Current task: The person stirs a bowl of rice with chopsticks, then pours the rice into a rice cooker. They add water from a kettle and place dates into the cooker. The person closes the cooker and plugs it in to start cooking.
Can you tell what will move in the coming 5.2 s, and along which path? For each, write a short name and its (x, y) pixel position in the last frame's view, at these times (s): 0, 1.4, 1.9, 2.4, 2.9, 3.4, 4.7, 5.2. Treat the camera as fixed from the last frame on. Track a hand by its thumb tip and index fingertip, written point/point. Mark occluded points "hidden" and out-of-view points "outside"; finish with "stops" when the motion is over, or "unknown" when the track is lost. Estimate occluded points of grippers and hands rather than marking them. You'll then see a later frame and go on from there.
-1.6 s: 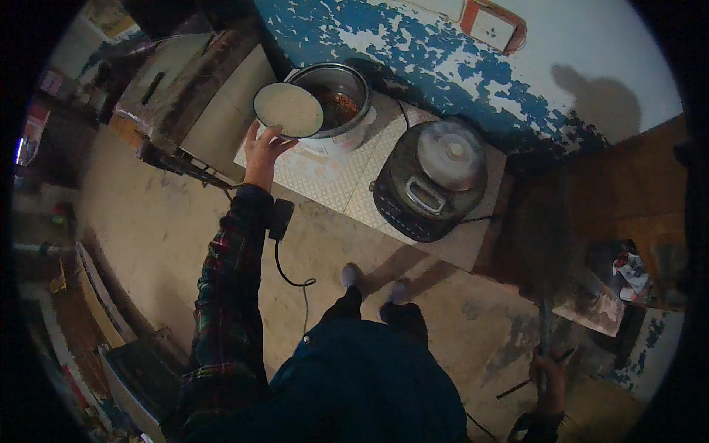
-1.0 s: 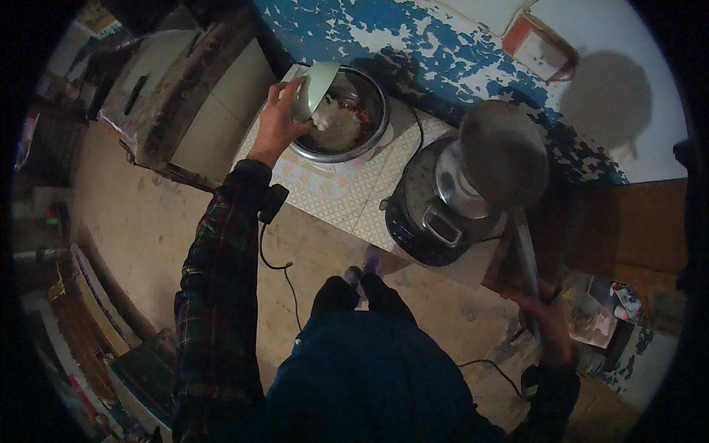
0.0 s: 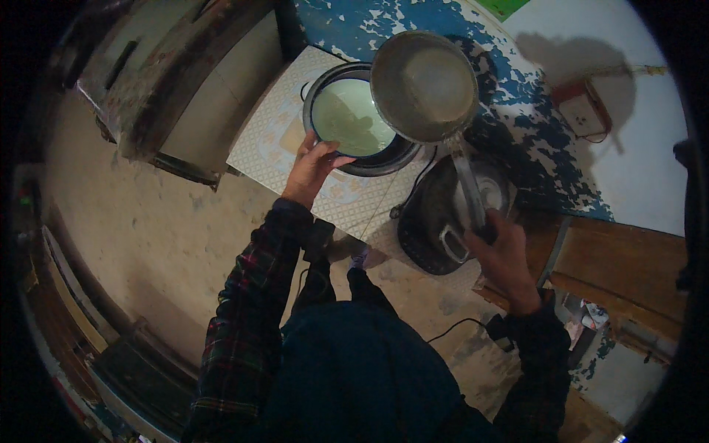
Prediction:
pale green enamel bowl: (351, 117) (354, 91) (374, 121) (364, 119) (375, 116) (359, 106) (407, 283) (527, 343)
long-handled metal water ladle: (424, 89) (464, 100) (447, 94) (422, 85) (445, 85) (439, 95) (503, 287) (523, 395)
pair of black chopsticks: hidden hidden hidden hidden hidden hidden (479, 391) outside
left hand: (333, 142)/(334, 120) (340, 129)/(324, 89) (345, 131)/(345, 124) (339, 130)/(334, 121) (350, 155)/(354, 105) (344, 145)/(332, 100) (346, 276)/(357, 241) (509, 341)/(515, 325)
right hand: (466, 238)/(478, 220) (473, 240)/(474, 235) (470, 236)/(480, 222) (469, 234)/(483, 213) (469, 233)/(483, 220) (466, 237)/(483, 216) (476, 383)/(471, 375) (476, 436)/(474, 430)

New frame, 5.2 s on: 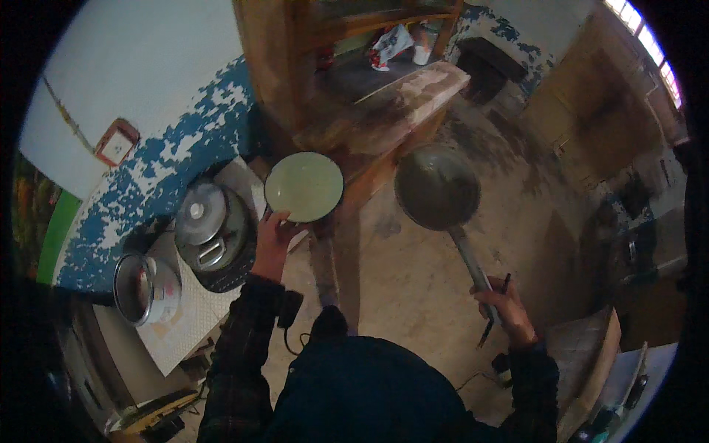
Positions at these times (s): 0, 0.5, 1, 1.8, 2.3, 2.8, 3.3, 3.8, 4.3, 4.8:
pale green enamel bowl: (304, 187) (330, 117) (325, 99) (325, 99) hidden hidden hidden hidden hidden hidden
long-handled metal water ladle: (438, 188) (540, 154) (549, 121) (555, 100) (561, 75) (551, 57) (526, 37) (509, 27) (506, 23) (497, 24)
pair of black chopsticks: (494, 311) (560, 256) (552, 177) (554, 129) (568, 101) (571, 85) (548, 60) (531, 49) (521, 35) hidden
black square cover board: (492, 58) (492, 58) (492, 58) (492, 58) (492, 58) (492, 58) (492, 58) (489, 55) (495, 61) (504, 66)
left hand: (280, 215)/(284, 199) (333, 146)/(328, 140) (278, 117)/(272, 114) (482, 47)/(482, 48) (497, 55)/(495, 56) (529, 69)/(528, 70) (523, 78)/(522, 79) (518, 81)/(514, 79) (521, 87)/(516, 87) (530, 93)/(526, 97)
right hand: (478, 289)/(473, 286) (570, 226)/(559, 228) (556, 159)/(550, 162) (554, 118)/(551, 119) (568, 93)/(565, 95) (566, 79)/(565, 81) (542, 54)/(541, 56) (523, 40)/(523, 43) (518, 36)/(517, 38) (508, 35)/(509, 36)

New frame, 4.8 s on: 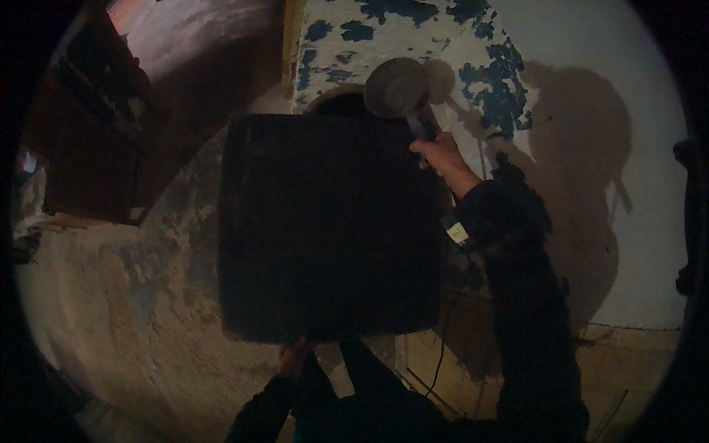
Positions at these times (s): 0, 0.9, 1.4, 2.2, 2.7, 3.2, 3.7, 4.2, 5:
long-handled metal water ladle: (397, 89) (391, 118) (394, 121) (378, 132) (384, 126) (387, 108) (388, 110) (401, 143) (105, 225)
pair of black chopsticks: hidden hidden hidden hidden hidden (439, 204) (449, 230) (451, 275) (122, 304)
black square cover board: (330, 227) (323, 249) (324, 252) (331, 263) (322, 254) (316, 229) (328, 195) (351, 193) (336, 176)
left hand: (305, 339)/(304, 330) (294, 363)/(293, 354) (297, 367)/(293, 356) (309, 377)/(299, 367) (293, 363)/(291, 354) (276, 330)/(277, 324) (302, 303)/(302, 296) (336, 302)/(334, 295) (137, 385)/(142, 376)
right hand: (411, 145)/(421, 152) (407, 159)/(417, 167) (408, 165)/(420, 168) (397, 166)/(401, 175) (411, 167)/(408, 175) (425, 182)/(417, 184) (432, 206)/(422, 210) (438, 242)/(429, 242) (176, 319)/(190, 313)

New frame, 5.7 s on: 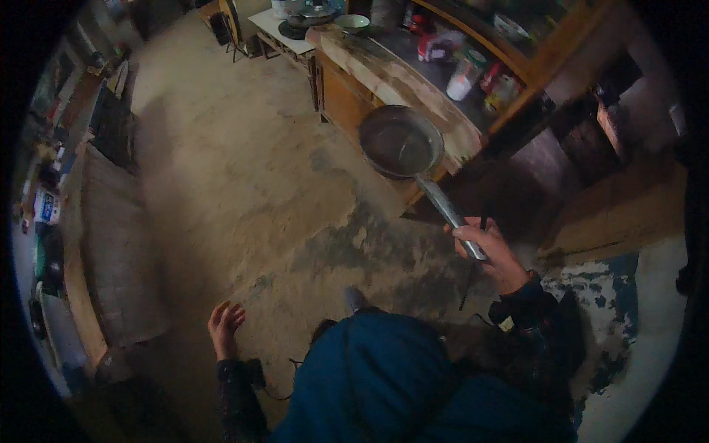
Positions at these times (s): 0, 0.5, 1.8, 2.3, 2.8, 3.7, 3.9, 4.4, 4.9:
long-handled metal water ladle: (401, 142) (289, 42) outside outside outside outside outside outside outside
pair of black chopsticks: (473, 264) (262, 34) outside outside outside outside outside outside outside
left hand: (226, 310)/(228, 303) (146, 244)/(149, 244) (179, 46)/(181, 51) (191, 37)/(192, 43) (202, 29)/(204, 33) (209, 24)/(210, 28) (211, 23)/(213, 27) (225, 18)/(227, 21) (251, 15)/(255, 20)
right hand: (462, 230)/(451, 233) (308, 59)/(309, 70) outside outside outside outside outside outside (221, 12)/(222, 18)

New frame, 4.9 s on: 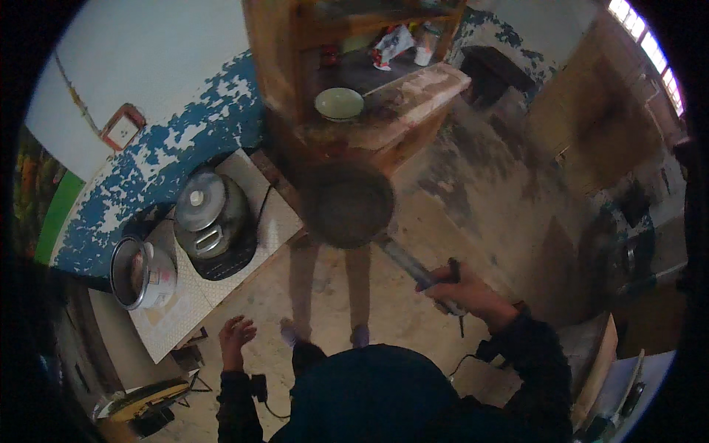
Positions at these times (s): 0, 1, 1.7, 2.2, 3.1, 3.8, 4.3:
long-handled metal water ladle: (346, 205) (415, 72) (370, 66) (361, 67) stops
pair of black chopsticks: (458, 297) (478, 131) (435, 91) (426, 85) (423, 73) stops
white and red bag of dates: (392, 47) (392, 47) (392, 47) (392, 47) (400, 42) (451, 43) (485, 118)
left hand: (242, 324)/(243, 318) (364, 145)/(363, 145) (377, 172)/(367, 178) (393, 176)/(383, 182) (426, 152)/(416, 159) (437, 154)/(426, 159) (452, 159)/(440, 154)
right hand: (426, 293)/(423, 291) (463, 121)/(457, 125) (418, 86)/(419, 93) (420, 89)/(420, 94) (402, 36)/(402, 44) (441, 45)/(440, 48) (507, 94)/(503, 98)

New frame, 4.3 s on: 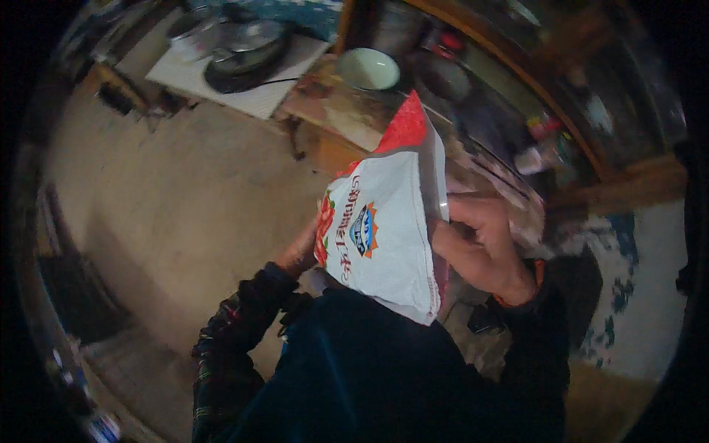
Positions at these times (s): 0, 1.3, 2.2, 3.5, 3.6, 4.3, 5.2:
white and red bag of dates: (382, 216) (326, 228) (356, 245) (377, 265) (377, 264) (361, 251) (344, 258)
left hand: (323, 206)/(346, 200) (285, 251)/(287, 235) (295, 263)/(308, 249) (311, 248)/(340, 242) (313, 247)/(342, 242) (302, 247)/(320, 237) (292, 265)/(308, 247)
right hand: (436, 228)/(427, 228) (357, 202)/(346, 201) (356, 249)/(326, 239) (363, 244)/(335, 247) (363, 244)/(334, 246) (350, 253)/(329, 237) (401, 68)/(409, 69)

